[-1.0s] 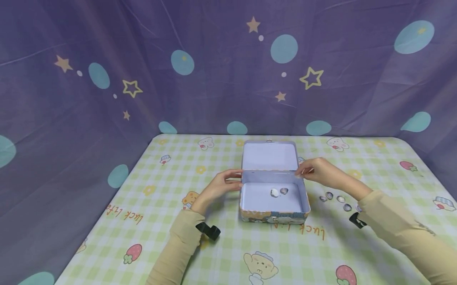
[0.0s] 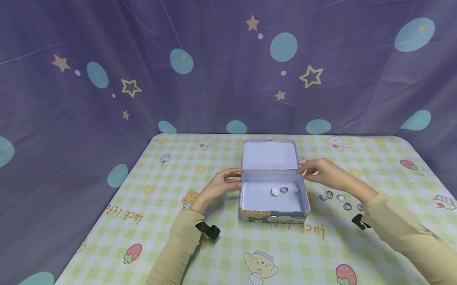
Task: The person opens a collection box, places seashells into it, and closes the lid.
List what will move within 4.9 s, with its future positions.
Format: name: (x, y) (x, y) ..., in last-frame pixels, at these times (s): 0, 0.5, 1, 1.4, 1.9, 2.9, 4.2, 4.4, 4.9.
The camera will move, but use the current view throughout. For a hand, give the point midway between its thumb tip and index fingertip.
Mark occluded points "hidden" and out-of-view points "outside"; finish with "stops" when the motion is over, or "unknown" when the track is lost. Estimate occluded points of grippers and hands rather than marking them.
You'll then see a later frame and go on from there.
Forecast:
purple-gray seashell: (329, 194) (329, 194) (329, 194) (329, 194) (329, 194) (329, 194) (329, 194) (326, 188) (320, 176)
right hand: (296, 175) (308, 177) (316, 184) (320, 189) (321, 192) (320, 196) (320, 194) (320, 189) (313, 177)

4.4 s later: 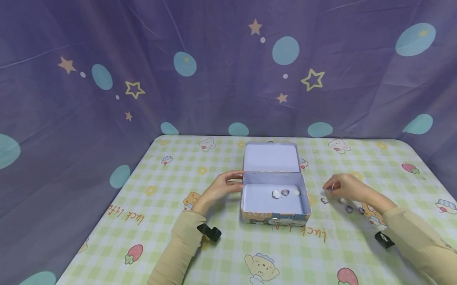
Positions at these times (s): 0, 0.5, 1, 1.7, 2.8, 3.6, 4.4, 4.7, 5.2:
purple-gray seashell: (327, 191) (321, 178) (312, 172) (293, 167) (273, 173) (264, 182) (261, 187) stops
right hand: (321, 191) (314, 179) (304, 172) (285, 168) (267, 174) (259, 182) (272, 174) (281, 173) (299, 175)

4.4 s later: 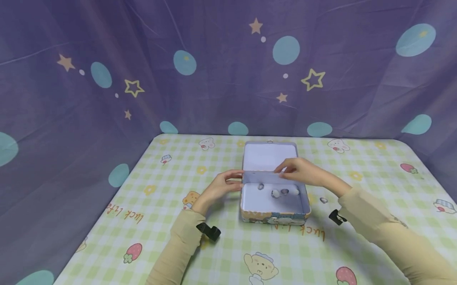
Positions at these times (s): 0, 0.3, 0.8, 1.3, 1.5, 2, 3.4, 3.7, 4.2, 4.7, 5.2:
purple and white seashell: (323, 199) (323, 199) (323, 199) (323, 199) (323, 199) (323, 199) (323, 199) (322, 200) (322, 197) (321, 191) (317, 183)
right hand: (272, 174) (281, 173) (299, 175) (310, 181) (314, 185) (316, 195) (315, 202) (315, 201) (314, 198) (315, 191) (309, 185)

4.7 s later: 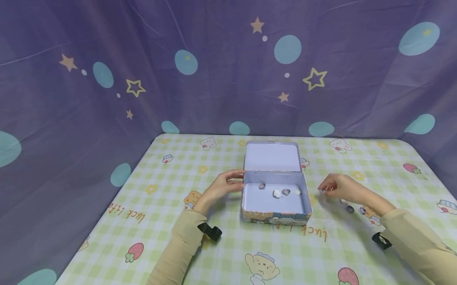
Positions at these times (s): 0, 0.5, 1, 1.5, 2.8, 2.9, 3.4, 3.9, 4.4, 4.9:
purple and white seashell: (323, 191) (319, 183) (309, 180) (299, 176) (272, 180) (270, 181) (267, 186) (277, 207) stops
right hand: (317, 191) (311, 185) (300, 181) (290, 179) (264, 182) (263, 183) (260, 188) (267, 184) (288, 180) (309, 182)

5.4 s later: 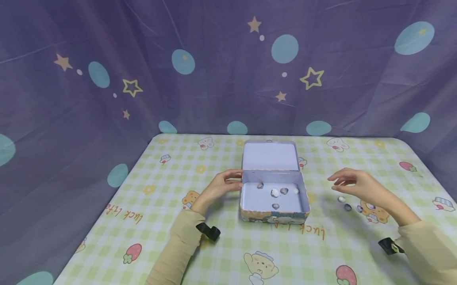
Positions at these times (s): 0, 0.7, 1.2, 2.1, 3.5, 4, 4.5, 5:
white seashell with dark rim: (341, 199) (341, 199) (341, 199) (340, 198) (332, 188) (325, 187) (315, 190) (306, 193)
right hand: (325, 184) (335, 194) (333, 196) (331, 199) (325, 188) (317, 187) (307, 189) (298, 193)

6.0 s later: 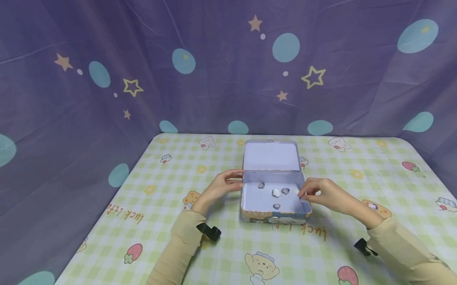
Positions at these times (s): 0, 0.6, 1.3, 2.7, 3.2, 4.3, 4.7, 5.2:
white seashell with dark rim: (302, 198) (299, 207) stops
dark purple seashell: (349, 208) (349, 208) (349, 208) (349, 208) (348, 207) (348, 208) (342, 202) (333, 195)
right hand: (295, 198) (314, 192) (332, 197) (339, 206) (338, 207) (338, 209) (334, 199) (325, 193)

